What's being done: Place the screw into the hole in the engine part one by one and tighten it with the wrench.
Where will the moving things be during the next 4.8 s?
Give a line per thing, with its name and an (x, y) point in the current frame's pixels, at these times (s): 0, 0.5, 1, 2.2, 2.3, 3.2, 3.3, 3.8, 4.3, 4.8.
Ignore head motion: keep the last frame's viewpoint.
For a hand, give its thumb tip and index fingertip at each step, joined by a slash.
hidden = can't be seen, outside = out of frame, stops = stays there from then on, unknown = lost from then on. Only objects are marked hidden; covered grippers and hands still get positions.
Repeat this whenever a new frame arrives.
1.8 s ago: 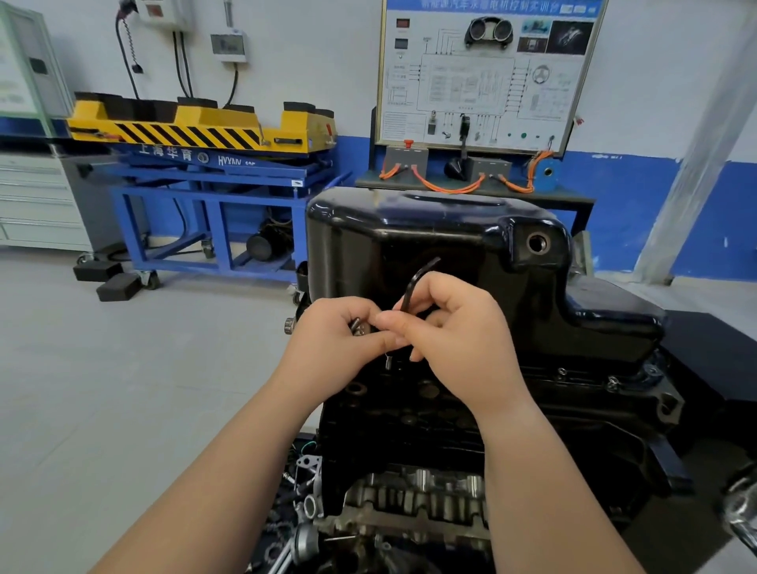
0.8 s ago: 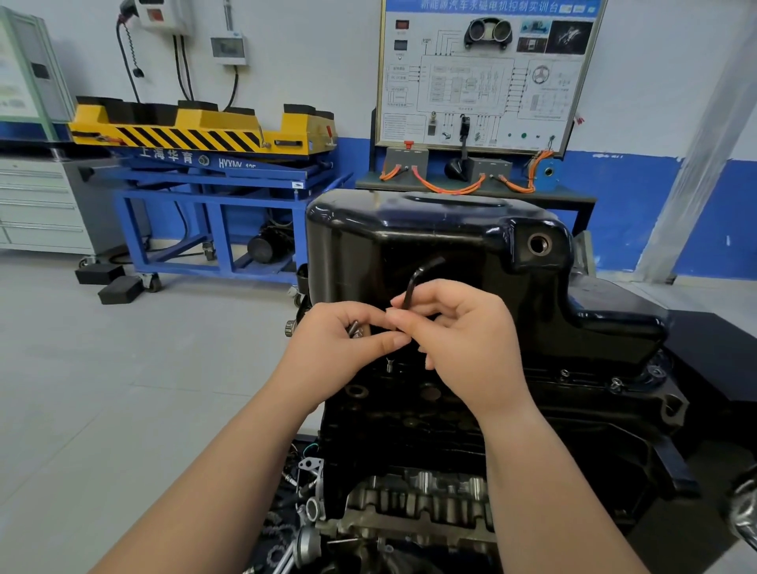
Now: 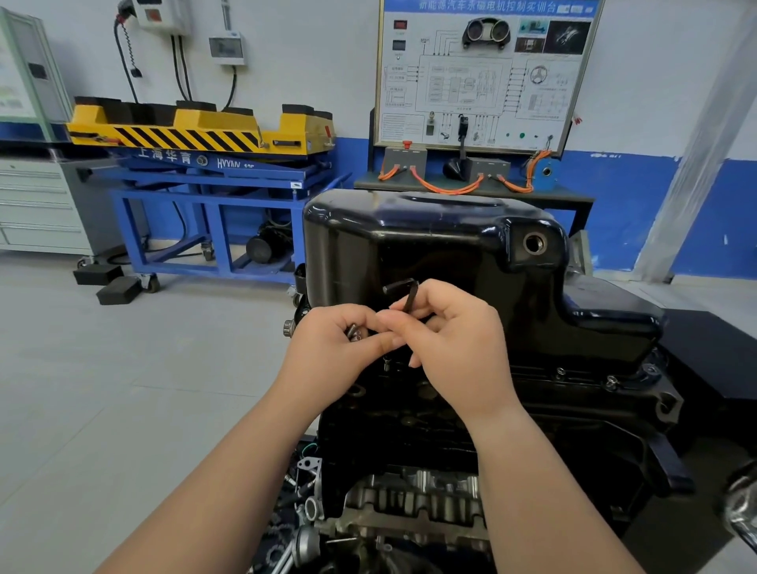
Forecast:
black L-shaped hex wrench: (409, 303) (404, 303) (407, 303) (406, 311) (408, 310) (408, 311) (408, 310) (389, 311) (381, 311) (405, 303)
left hand: (407, 332)/(398, 341) (410, 342)/(401, 345) (408, 339)/(402, 337) (411, 343)/(400, 338) (408, 342)/(397, 344) (407, 343)/(405, 341) (409, 347)/(401, 346) (406, 346)/(407, 342) (403, 343)/(401, 346) (409, 347)/(407, 352)
right hand: (384, 312)/(388, 317) (380, 317)/(395, 322) (382, 318)/(394, 323) (383, 323)/(395, 324) (382, 323)/(397, 322) (386, 322)/(380, 316) (378, 326)/(384, 327) (385, 322)/(376, 316) (380, 325)/(364, 292) (371, 296)/(416, 321)

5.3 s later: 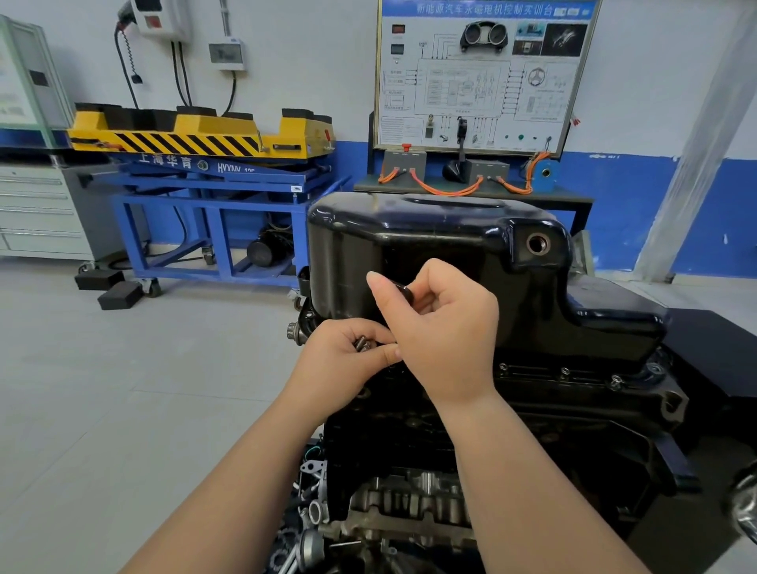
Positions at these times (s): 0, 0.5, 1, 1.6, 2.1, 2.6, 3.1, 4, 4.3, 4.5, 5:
black L-shaped hex wrench: (406, 293) (433, 309) (357, 368) (309, 428) (356, 389) (381, 383) (429, 360) (442, 371) stops
handful of silver screws: (365, 344) (291, 429) (276, 430) (276, 444) (259, 461) (281, 408) (288, 343) (297, 343) (300, 341) (303, 340) (312, 337)
silver socket-head screw: hidden hidden hidden hidden (315, 401) (329, 377) (327, 321) (331, 333) (331, 333) (331, 335) (335, 337)
left hand: (406, 345)/(405, 351) (315, 367)/(307, 383) (279, 380)/(266, 392) (277, 394)/(279, 382) (262, 409)/(273, 396) (326, 386)/(330, 372) (330, 323)/(327, 319) (338, 334)/(332, 337) (337, 336)/(332, 341) (336, 337)/(331, 344) (336, 343)/(333, 345)
right hand: (377, 273)/(414, 317) (403, 307)/(385, 315) (327, 374)/(319, 397) (274, 441)/(274, 412) (329, 389)/(318, 393) (340, 384)/(335, 382) (413, 347)/(387, 373) (427, 364)/(399, 385) stops

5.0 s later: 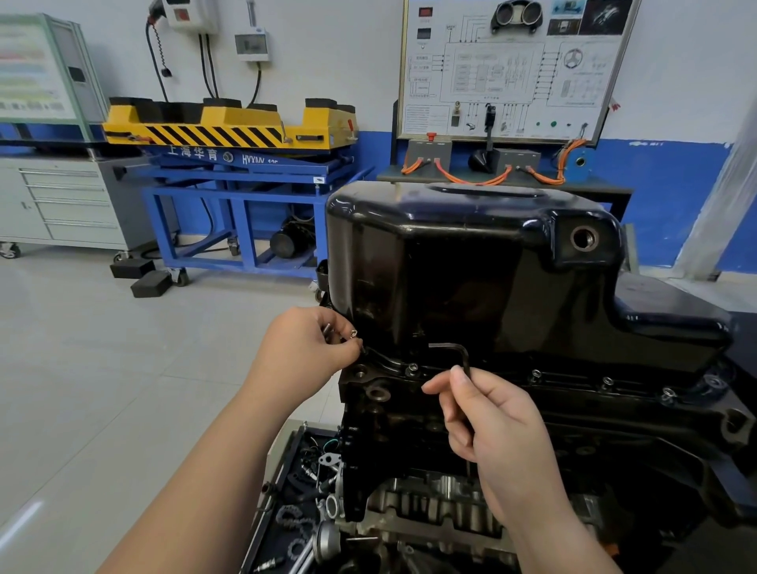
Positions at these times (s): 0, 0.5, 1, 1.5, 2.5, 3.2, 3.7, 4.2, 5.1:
black L-shaped hex wrench: (466, 376) (458, 359) (409, 288) (390, 284) (375, 296) (371, 277) (365, 282) (360, 285) (360, 286)
handful of silver screws: (330, 334) (331, 338) (329, 343) (330, 348) (331, 349) (321, 330) (320, 324) (324, 322) (326, 313)
left hand: (355, 341)/(352, 343) (366, 338)/(359, 343) (365, 340)/(362, 344) (368, 338)/(368, 342) (367, 339)/(366, 344) (368, 327)/(366, 321) (378, 316)/(378, 321) (367, 319)/(369, 326) (376, 314)/(373, 322)
right hand: (450, 367)/(420, 395) (448, 362)/(405, 376) (405, 275)/(397, 275) (378, 278)/(373, 283) (372, 279)/(369, 286) (343, 277)/(374, 289) (358, 292)/(336, 280) (343, 295)/(348, 297) (354, 294)/(336, 287)

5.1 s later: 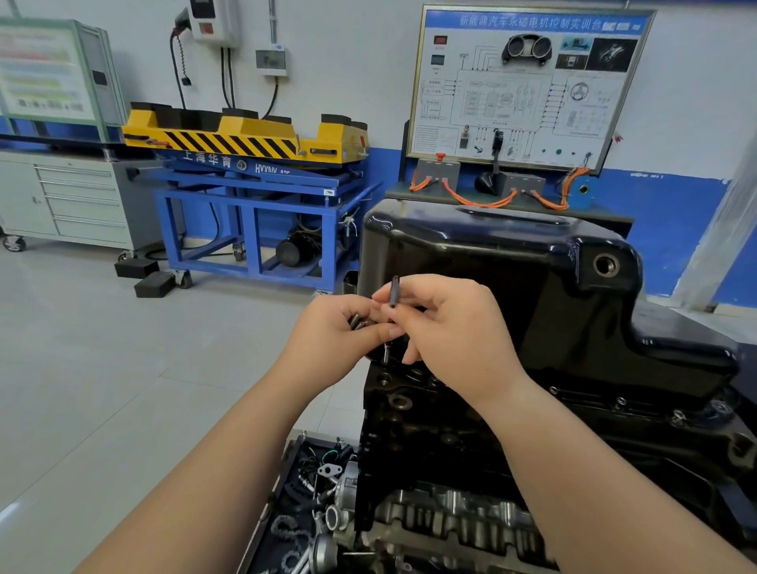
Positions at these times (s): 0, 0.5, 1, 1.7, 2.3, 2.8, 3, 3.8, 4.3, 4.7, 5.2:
right hand: (388, 305)/(372, 298) (384, 306)/(367, 291) (375, 307)/(371, 299) (388, 309)/(374, 305) (390, 312)/(383, 311) (387, 312)/(374, 304) (378, 309)/(389, 319) (388, 313)/(371, 298) (381, 315)/(379, 314) (382, 315)/(389, 318) (385, 312)/(390, 314)

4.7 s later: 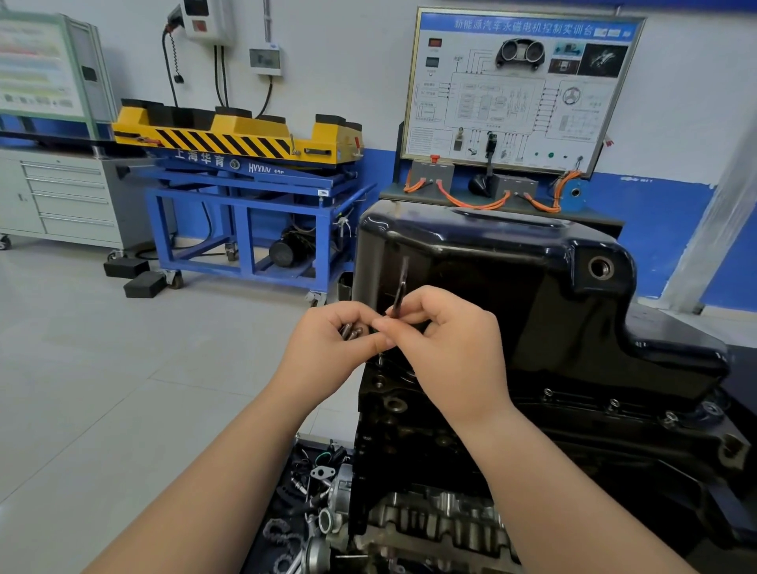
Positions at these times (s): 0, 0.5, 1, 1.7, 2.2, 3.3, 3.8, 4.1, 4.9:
black L-shaped hex wrench: (397, 302) (401, 301) (395, 305) (393, 306) (388, 302) (389, 307) (385, 312) (399, 308) (389, 314)
left hand: (398, 335)/(395, 333) (400, 335)/(399, 330) (395, 336)/(396, 333) (390, 333)/(391, 339) (388, 330)/(387, 342) (393, 341)/(386, 351) (389, 342)/(386, 345) (397, 339)/(400, 340) (386, 346)/(380, 352)
right hand: (378, 318)/(385, 320) (381, 315)/(386, 316) (373, 318)/(387, 324) (381, 314)/(370, 301) (376, 315)/(363, 304) (375, 323)/(371, 315) (374, 322)/(370, 316) (383, 318)/(381, 325) (367, 324)/(385, 331)

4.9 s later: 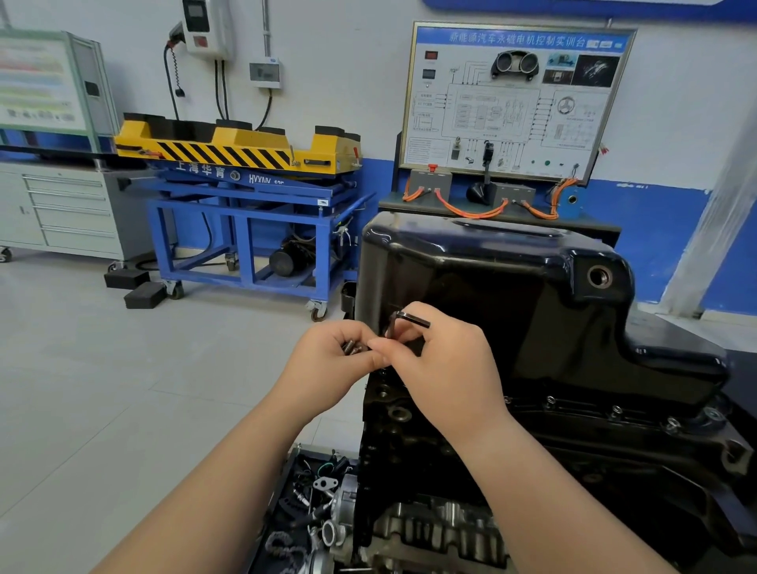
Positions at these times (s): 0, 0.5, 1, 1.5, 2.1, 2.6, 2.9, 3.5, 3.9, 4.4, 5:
black L-shaped hex wrench: (393, 324) (398, 319) (394, 313) (385, 317) (380, 312) (376, 307) (374, 304) (719, 440) outside outside outside
handful of silver screws: (354, 348) (360, 347) (360, 346) (355, 350) (356, 349) (359, 346) (359, 334) (599, 458) (694, 481) (720, 482) (725, 500)
left hand: (389, 355)/(384, 361) (403, 347)/(405, 350) (404, 347)/(397, 354) (393, 349)/(397, 354) (391, 350)/(392, 369) (392, 350)/(390, 369) (385, 333)/(409, 351) (656, 468)/(674, 469) outside (700, 410)/(753, 444) (722, 455)/outside
right hand: (371, 335)/(388, 341) (391, 331)/(384, 329) (394, 309)/(384, 308) (348, 315)/(407, 327) (361, 291)/(408, 321) (361, 288)/(411, 329) (375, 303)/(376, 310) (704, 438)/(674, 431) outside (745, 476)/(748, 478) (737, 457)/(751, 471)

